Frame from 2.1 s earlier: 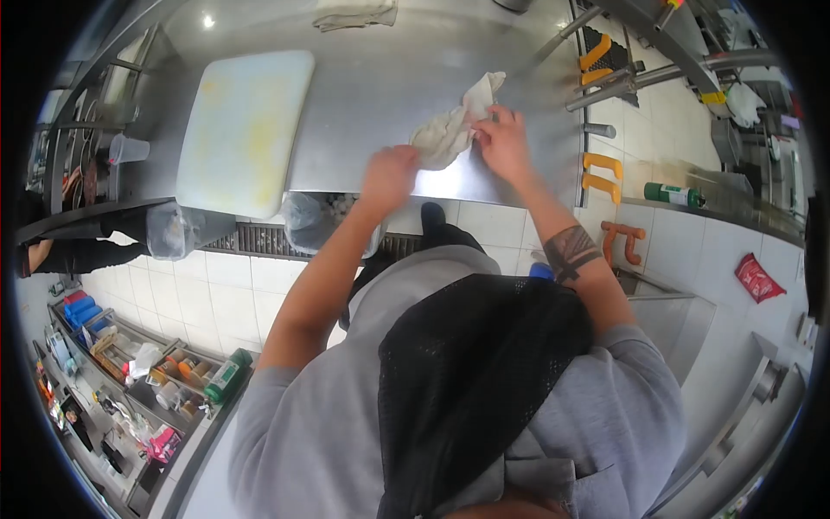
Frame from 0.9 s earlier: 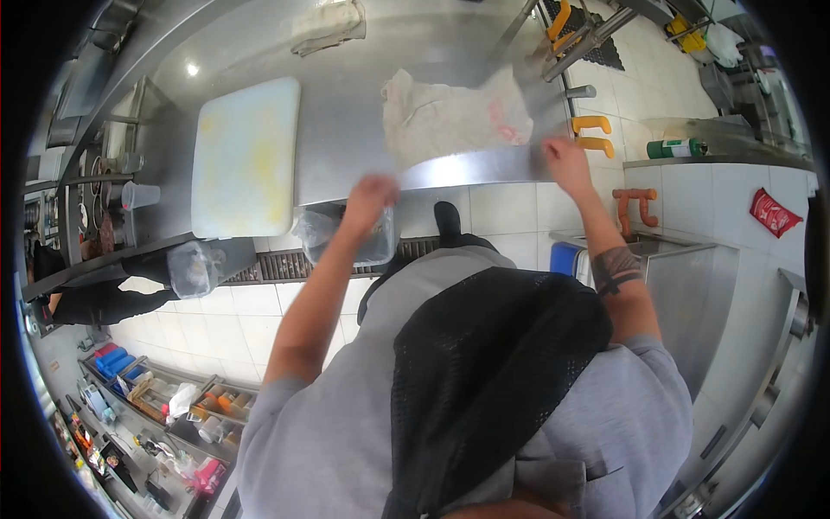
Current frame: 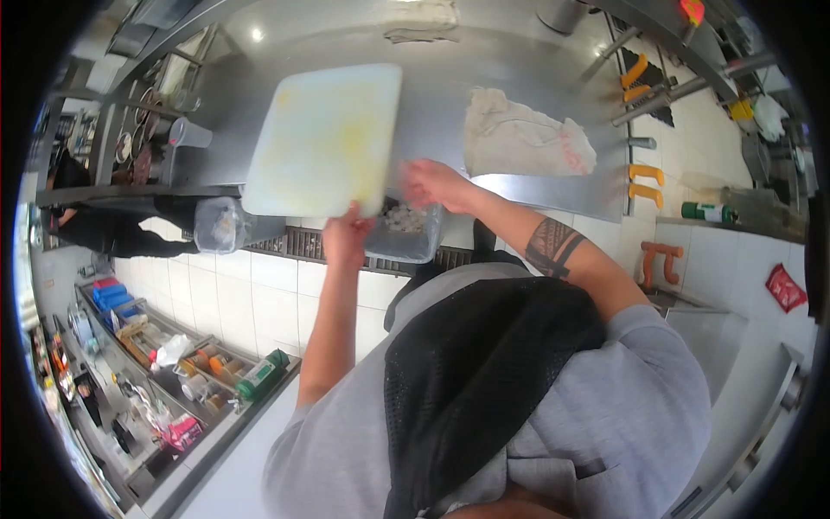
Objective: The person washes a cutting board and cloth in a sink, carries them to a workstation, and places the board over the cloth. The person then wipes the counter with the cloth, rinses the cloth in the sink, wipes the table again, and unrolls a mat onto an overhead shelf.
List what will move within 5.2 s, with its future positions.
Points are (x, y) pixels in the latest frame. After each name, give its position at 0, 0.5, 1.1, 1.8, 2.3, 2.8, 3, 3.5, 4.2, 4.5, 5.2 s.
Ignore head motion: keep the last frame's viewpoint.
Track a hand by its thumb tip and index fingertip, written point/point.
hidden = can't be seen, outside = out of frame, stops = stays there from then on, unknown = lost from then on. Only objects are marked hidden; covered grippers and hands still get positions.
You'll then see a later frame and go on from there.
white cutting board with yellow stains: (326, 140) (379, 141) (537, 140) (552, 137) (545, 132) (550, 138) (561, 134) (619, 84) (612, 67) stops
left hand: (353, 202)/(357, 202) (398, 214)/(399, 213) (452, 179)/(436, 172) (482, 155)/(479, 128) (419, 194)/(413, 194) (481, 172)/(461, 157) (511, 168)/(481, 137) (551, 67)/(557, 60) (548, 49)/(549, 46) stops
right hand: (401, 168)/(401, 178) (440, 135)/(436, 136) (549, 204)/(540, 205) (599, 200)/(612, 186) (592, 181)/(596, 167) (611, 182)/(612, 189) (631, 173)/(626, 181) (624, 144)/(614, 140) (514, 101)/(516, 101) (518, 79)/(515, 68) (511, 160)/(508, 156)

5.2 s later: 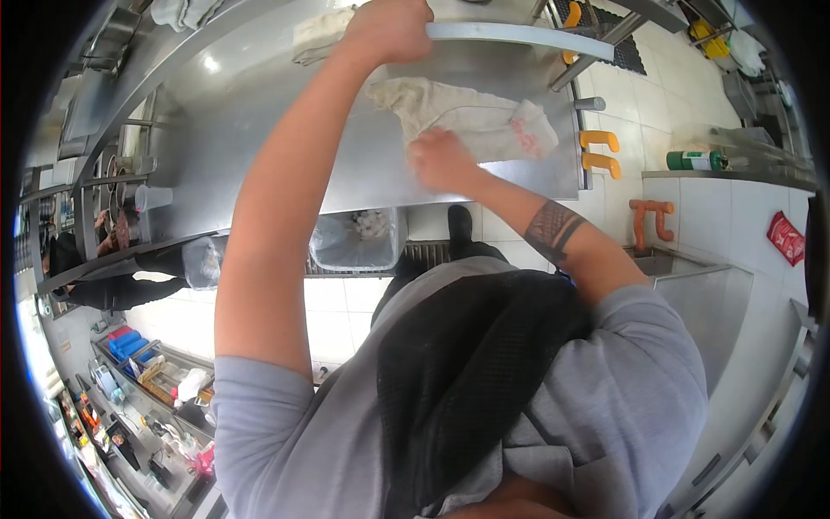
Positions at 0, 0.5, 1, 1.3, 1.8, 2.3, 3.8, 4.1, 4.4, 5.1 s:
ragged beige cloth with red print: (469, 121) (465, 126) (470, 139) (473, 125) (475, 122) (488, 120) (481, 128) (481, 129) (481, 130) (476, 125)
right hand: (426, 163)/(423, 159) (535, 138)/(522, 123) (489, 147)/(488, 136) (486, 102)/(487, 86) (518, 91)/(524, 75) (387, 118)/(385, 87) (545, 194)/(547, 182) (538, 187)/(545, 186) (430, 88)/(427, 71) (477, 89)/(495, 65)

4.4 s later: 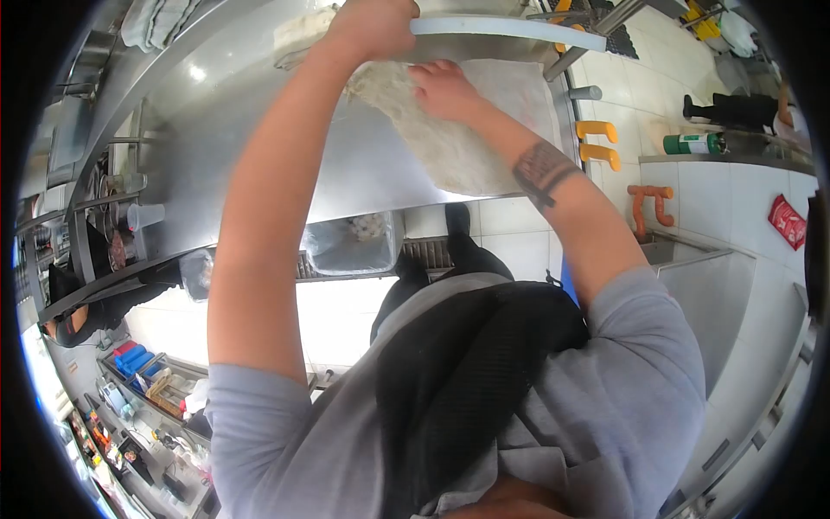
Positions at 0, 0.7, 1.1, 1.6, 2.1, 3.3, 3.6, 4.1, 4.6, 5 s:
white cutting board with yellow stains: (493, 26) (493, 27) (469, 58) (471, 115) (463, 118) (448, 121) stops
ragged beige cloth with red print: (473, 126) (468, 120) (349, 85) stops
folded off-white cloth: (301, 38) (301, 38) (301, 38) (301, 38) (301, 38) (301, 38) (301, 38) (301, 38) outside (245, 75)
left hand: (399, 34)/(401, 26) (394, 34)/(399, 28) (402, 89)/(405, 83) (426, 182)/(430, 152) (420, 192)/(404, 163) (341, 271)/(342, 272) (339, 347)/(351, 352) (316, 335)/(322, 338) (362, 318)/(367, 323) (368, 315)/(375, 318)
right hand: (417, 86)/(413, 68) (466, 84)/(484, 58) (449, 223)/(449, 185) (554, 173)/(541, 177) (536, 163)/(553, 140) (384, 131)/(369, 123) (352, 146)/(341, 137) (272, 147)/(259, 117) outside (241, 90)/(233, 80)

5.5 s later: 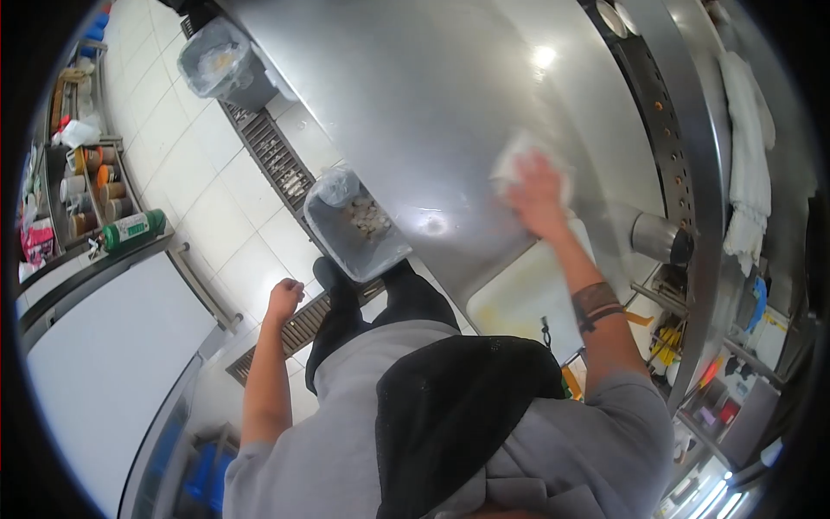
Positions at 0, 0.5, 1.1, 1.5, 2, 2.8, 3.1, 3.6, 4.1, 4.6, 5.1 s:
folded off-white cloth: (529, 174) (437, 5) (436, 181) (461, 110) (573, 143) (481, 203) (486, 202) (486, 202) (486, 202) (486, 202) hidden
left hand: (300, 284)/(301, 288) (300, 333)/(301, 340) (279, 311)/(280, 310) (265, 338)/(265, 339) (274, 344)/(276, 347) (178, 308)/(177, 298) (189, 289)/(188, 278) (143, 218)/(146, 220) (149, 185)/(150, 182) (131, 111)/(134, 112) (134, 163)/(136, 166)
right hand: (510, 190)/(518, 159) (408, 8)/outside (407, 218)/(403, 183) (437, 131)/(445, 97) (558, 133)/(581, 128) (394, 225)/(398, 217) (317, 245)/(324, 247) (193, 53)/(211, 32) (205, 12)/(212, 12) outside outside

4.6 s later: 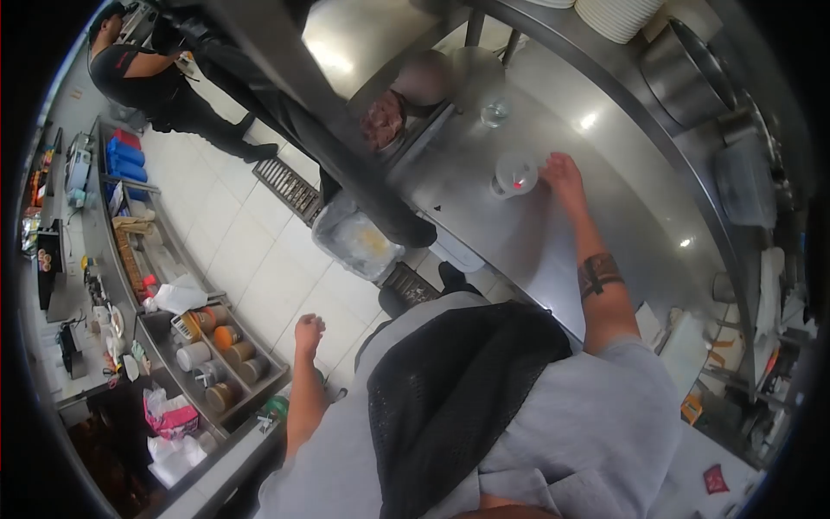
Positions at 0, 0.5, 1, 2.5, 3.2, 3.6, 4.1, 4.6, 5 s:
clear drinking glass: (494, 113) (497, 104) (506, 89) (259, 483) (271, 500) (289, 518) outside outside (374, 513)
left hand: (320, 318)/(319, 316) (366, 373)/(361, 372) (369, 357)/(363, 354) (359, 380)/(355, 378) (354, 372)/(349, 368) (356, 374)/(353, 370) (353, 366)/(349, 362) (356, 361)/(352, 358) (359, 362)/(353, 360)
right hand: (546, 167)/(549, 155) (486, 123)/(503, 94) (496, 110)/(507, 73) (248, 468)/(211, 441) (272, 500)/(217, 476) (287, 511)/(221, 493) outside/(250, 517) outside (374, 507)/(277, 502)

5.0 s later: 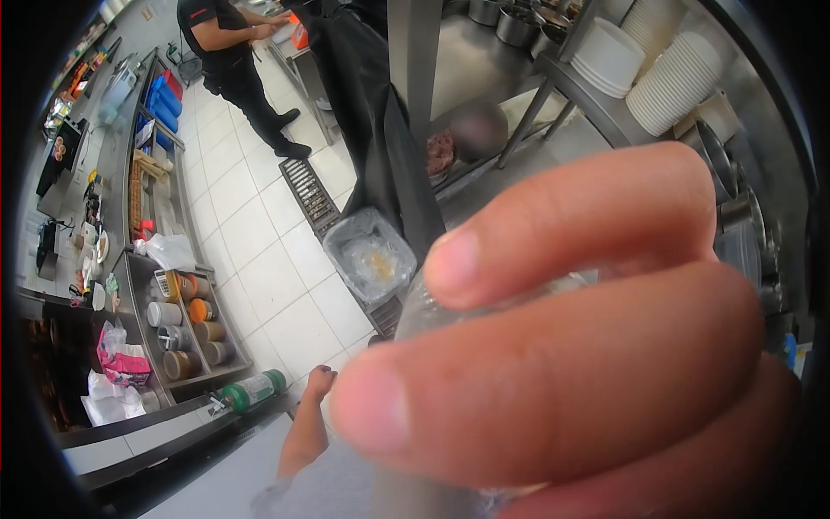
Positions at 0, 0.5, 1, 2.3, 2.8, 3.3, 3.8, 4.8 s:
clear drinking glass: (499, 409) (524, 381) (510, 389) (567, 170) (534, 171) (534, 171) (534, 171) hidden
left hand: (337, 374)/(330, 371) (339, 367)/(332, 365) (343, 353)/(332, 347) (335, 372)/(330, 368) (340, 354)/(333, 350) (315, 334)/(316, 334) (372, 333)/(370, 327) (519, 447)/(524, 442)
right hand: (475, 424)/(474, 330) (501, 407)/(513, 280) (503, 409)/(519, 275) (557, 186)/(569, 157) (534, 189)/(558, 167) (522, 393)/(527, 389) (431, 495)/(438, 493) outside

